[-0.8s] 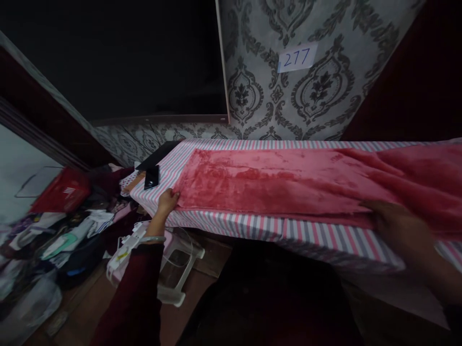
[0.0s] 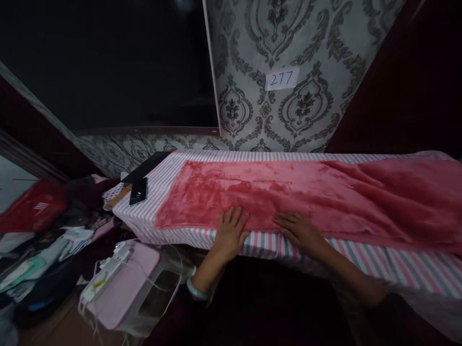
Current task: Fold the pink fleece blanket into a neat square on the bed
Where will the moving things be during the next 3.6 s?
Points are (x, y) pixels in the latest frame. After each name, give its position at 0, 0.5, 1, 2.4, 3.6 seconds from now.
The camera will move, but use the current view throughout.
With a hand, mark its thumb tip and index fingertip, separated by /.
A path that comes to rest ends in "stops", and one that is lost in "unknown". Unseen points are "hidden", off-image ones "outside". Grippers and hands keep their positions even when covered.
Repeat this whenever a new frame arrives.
pink fleece blanket: (318, 197) (304, 200) (289, 202) (260, 186) (260, 186)
left hand: (248, 232)/(249, 215) (260, 238)/(262, 217) (259, 240)/(263, 220) (242, 226)/(237, 207) (198, 221)/(197, 205)
right hand: (280, 227)/(270, 221) (262, 170)/(258, 168) (256, 161)/(255, 163) (220, 178)/(216, 172) (189, 178)/(188, 172)

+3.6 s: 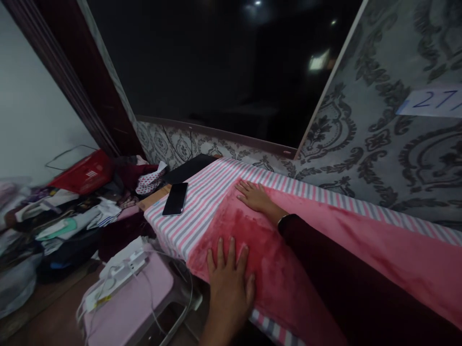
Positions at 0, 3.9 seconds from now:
pink fleece blanket: (346, 245) (371, 249)
left hand: (244, 271)/(247, 245) (397, 249)/(387, 233)
right hand: (236, 196)/(235, 186) outside

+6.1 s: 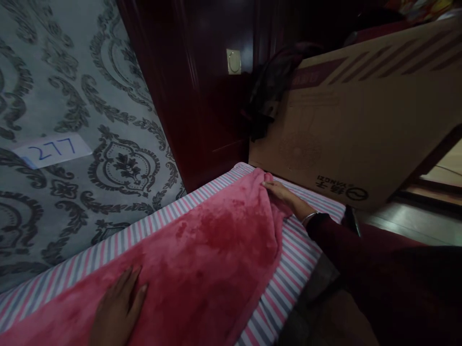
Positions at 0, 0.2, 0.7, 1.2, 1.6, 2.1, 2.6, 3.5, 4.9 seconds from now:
pink fleece blanket: hidden (168, 276) (168, 275) (167, 276) (166, 282) (165, 279) (165, 278) (173, 267) (173, 271)
left hand: (142, 286)/(139, 271) (143, 286)/(140, 270) (143, 285)/(141, 269) (143, 284)/(140, 268) (143, 285)/(139, 268) (142, 286)/(141, 270) (141, 287)/(140, 271) (143, 286)/(140, 269) (247, 290)/(247, 292)

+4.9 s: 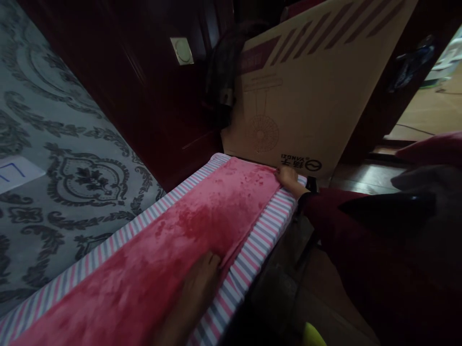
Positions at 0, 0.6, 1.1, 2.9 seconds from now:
pink fleece blanket: (152, 269) (175, 255) (178, 258) (156, 262)
left hand: (219, 269)/(221, 271) (157, 218)/(157, 224) (157, 222)/(157, 228) (225, 251)/(230, 250)
right hand: (276, 173)/(276, 172) (242, 165)/(240, 160) unknown

